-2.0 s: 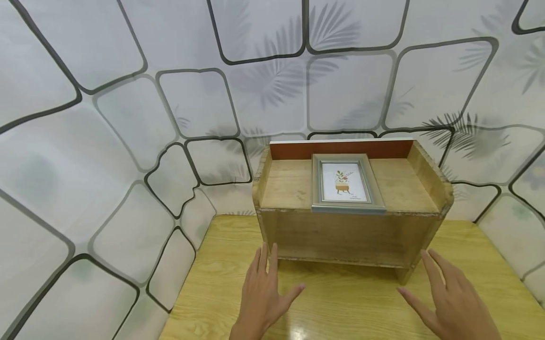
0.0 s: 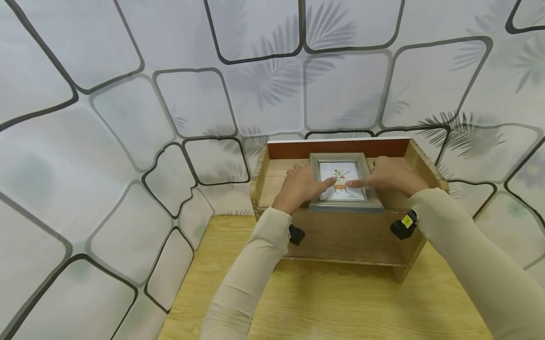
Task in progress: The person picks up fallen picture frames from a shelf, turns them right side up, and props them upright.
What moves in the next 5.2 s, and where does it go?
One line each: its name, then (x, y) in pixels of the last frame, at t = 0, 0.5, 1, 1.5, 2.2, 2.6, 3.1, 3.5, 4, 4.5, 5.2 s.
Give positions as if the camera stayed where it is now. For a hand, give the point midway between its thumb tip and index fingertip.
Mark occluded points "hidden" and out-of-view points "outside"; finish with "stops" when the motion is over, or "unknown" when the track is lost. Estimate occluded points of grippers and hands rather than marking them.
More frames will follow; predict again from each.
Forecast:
silver picture frame with plant print: (341, 181) (341, 181) (341, 179) (343, 168) (346, 144) (350, 141) (353, 141) stops
left hand: (323, 182) (321, 187) (322, 188) (321, 178) (322, 145) stops
right hand: (360, 179) (356, 182) (356, 177) (358, 163) (368, 140) (372, 134) (374, 136) (374, 137) (371, 111) (333, 112) (335, 115)

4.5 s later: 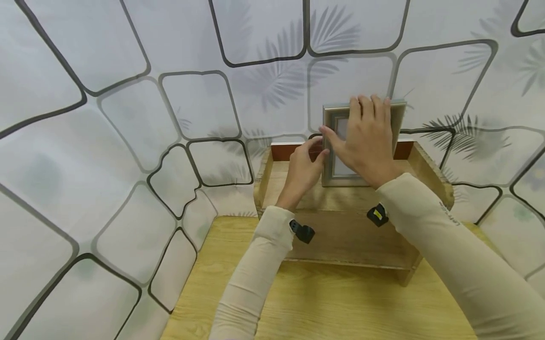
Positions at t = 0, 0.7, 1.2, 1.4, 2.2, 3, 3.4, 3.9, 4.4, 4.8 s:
left hand: (325, 144) (326, 146) (327, 150) (327, 151) (330, 152) (334, 156) (337, 156) (341, 158) (342, 159) (336, 163)
right hand: (337, 114) (339, 117) (337, 118) (337, 118) (339, 117) (342, 118) (342, 118) (342, 118) (346, 118) (348, 118)

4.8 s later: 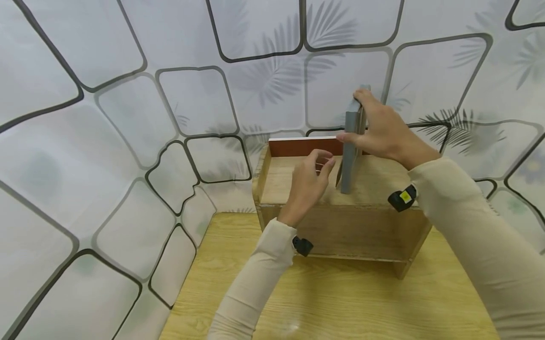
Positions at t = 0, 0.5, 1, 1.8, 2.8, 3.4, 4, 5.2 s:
silver picture frame with plant print: (353, 140) (356, 140) (357, 140) (348, 141) (334, 144) stops
left hand: (333, 158) (340, 166) (344, 170) (327, 170) (311, 170) (309, 158) (336, 163) (328, 158)
right hand: (345, 113) (346, 114) (348, 114) (336, 115) (312, 120) (319, 97) (324, 85) (334, 93)

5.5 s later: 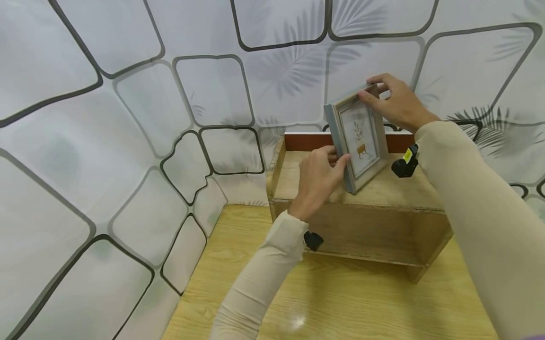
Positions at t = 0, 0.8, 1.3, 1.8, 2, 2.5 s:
silver picture frame with plant print: (359, 139) (366, 138) (370, 138) stops
left hand: (346, 154) (343, 152) (341, 146) stops
right hand: (363, 86) (383, 87) (391, 88) (396, 88) stops

